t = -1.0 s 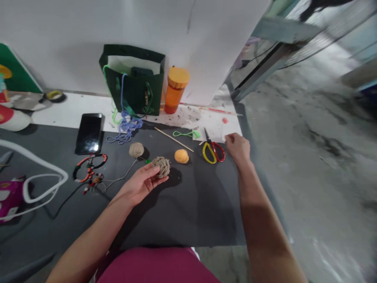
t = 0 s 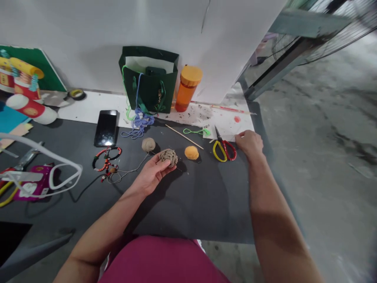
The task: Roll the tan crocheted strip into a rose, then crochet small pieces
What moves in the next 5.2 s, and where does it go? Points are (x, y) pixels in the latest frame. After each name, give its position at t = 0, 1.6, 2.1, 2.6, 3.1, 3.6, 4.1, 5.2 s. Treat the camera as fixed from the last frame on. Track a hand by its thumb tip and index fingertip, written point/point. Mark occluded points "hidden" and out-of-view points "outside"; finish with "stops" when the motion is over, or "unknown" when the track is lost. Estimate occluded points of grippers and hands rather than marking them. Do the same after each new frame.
thin metal needle: hidden hidden (189, 163) (181, 169) (178, 168) stops
left hand: (172, 160)/(170, 152) (166, 157)/(167, 154) (160, 154)/(165, 152) (161, 155)/(166, 153) (165, 155)/(166, 153) stops
right hand: (236, 138)/(235, 138) (242, 135)/(240, 131) (204, 173)/(196, 172) (195, 176)/(187, 173) (187, 176)/(180, 175) (185, 176)/(178, 175) stops

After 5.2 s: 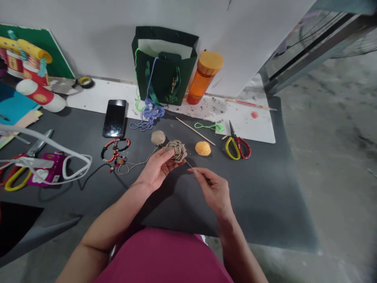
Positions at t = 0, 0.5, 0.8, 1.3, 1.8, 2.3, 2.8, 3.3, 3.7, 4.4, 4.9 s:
thin metal needle: (189, 164) (186, 162) (182, 163) (183, 163) (181, 160) (180, 162) (180, 162) (182, 164) (183, 165) (185, 167) hidden
right hand: (195, 172)/(188, 172) (191, 169)/(184, 169) (186, 169)/(179, 170) (186, 168)/(180, 168) (182, 163)/(177, 164) (181, 164)/(176, 166) (181, 164)/(176, 167) (180, 164)/(179, 169) (181, 167)/(180, 170) (184, 169)/(182, 171) (186, 169)/(184, 173)

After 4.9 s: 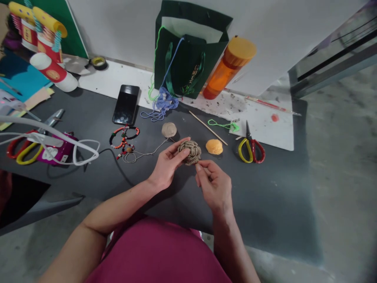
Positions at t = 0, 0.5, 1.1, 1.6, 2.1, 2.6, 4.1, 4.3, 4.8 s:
left hand: (192, 149)/(190, 139) (191, 150)/(189, 137) (192, 152)/(187, 136) (189, 146)/(191, 144) (192, 151)/(192, 146) (193, 152)/(194, 147) (192, 155)/(189, 145) (191, 154)/(188, 144) (193, 159)/(191, 153)
right hand: (196, 165)/(193, 169) (197, 166)/(194, 170) (197, 163)/(199, 165) (196, 158)/(197, 161) (197, 156)/(199, 156) (201, 153)/(199, 153) (193, 161)/(197, 150) (192, 162)/(202, 142) (193, 165)/(200, 140)

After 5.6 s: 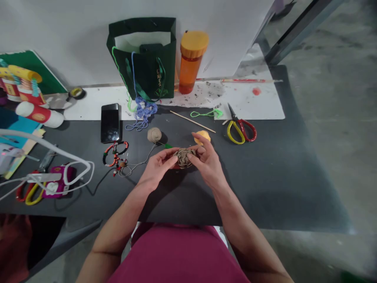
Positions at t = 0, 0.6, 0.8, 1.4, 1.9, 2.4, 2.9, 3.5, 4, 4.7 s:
tan crocheted rose: (185, 157) (185, 156) (186, 154) (175, 153) (176, 158) (179, 157) (175, 154) (175, 153) (175, 153) (178, 156)
left hand: (181, 158)/(181, 151) (179, 159)/(178, 148) (180, 156)/(180, 149) (177, 152)/(175, 147) (180, 158)/(178, 148) (181, 158)/(180, 148) (176, 154)/(175, 147) stops
right hand: (186, 154)/(191, 134) (189, 151)/(191, 138) (189, 149)/(192, 139) (187, 152)/(185, 149) (182, 157)/(185, 155) (185, 153)/(186, 154) (183, 164)/(185, 159) (185, 163)/(185, 163) (186, 163)/(185, 166) (184, 157)/(187, 156)

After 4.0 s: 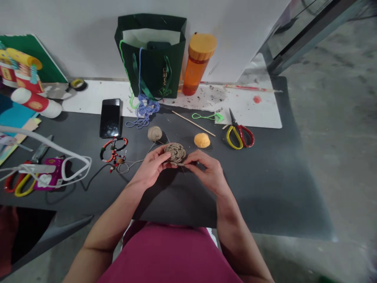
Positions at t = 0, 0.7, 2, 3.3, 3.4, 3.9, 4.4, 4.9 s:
tan crocheted rose: (175, 153) (177, 157) (175, 153) (167, 150) stops
thin metal needle: (181, 165) hidden hidden (202, 148) (202, 148) (195, 151) (193, 151) (192, 152)
left hand: (175, 153)/(176, 146) (173, 153)/(177, 155) (169, 149)/(173, 148) (161, 145)/(168, 138) stops
right hand: (185, 163)/(184, 166) (184, 158)/(187, 157) (187, 155)/(187, 158) (223, 147)/(224, 154) (224, 147)/(225, 154) (218, 148)/(219, 154) (217, 149)/(218, 154) (214, 149)/(216, 155)

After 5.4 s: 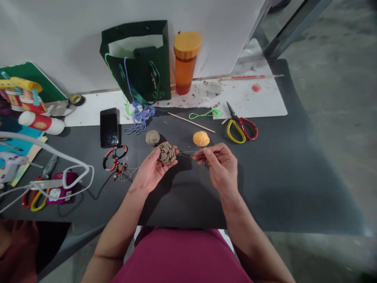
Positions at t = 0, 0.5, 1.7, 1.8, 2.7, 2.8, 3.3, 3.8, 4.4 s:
thin metal needle: (187, 153) (186, 155) (183, 159) (184, 159) (183, 159) (182, 159) (184, 161) stops
left hand: (160, 149)/(167, 140) (159, 148)/(166, 140) (164, 150)/(168, 145) (165, 151)/(170, 147) (168, 155)/(167, 144) (168, 156)/(167, 144) (170, 158)/(169, 148) (170, 158)/(173, 148) (171, 159)/(173, 148)
right hand: (204, 148)/(207, 153) (194, 153)/(197, 156) (190, 160)/(189, 162) (190, 161)/(189, 161) (189, 162)/(187, 165) stops

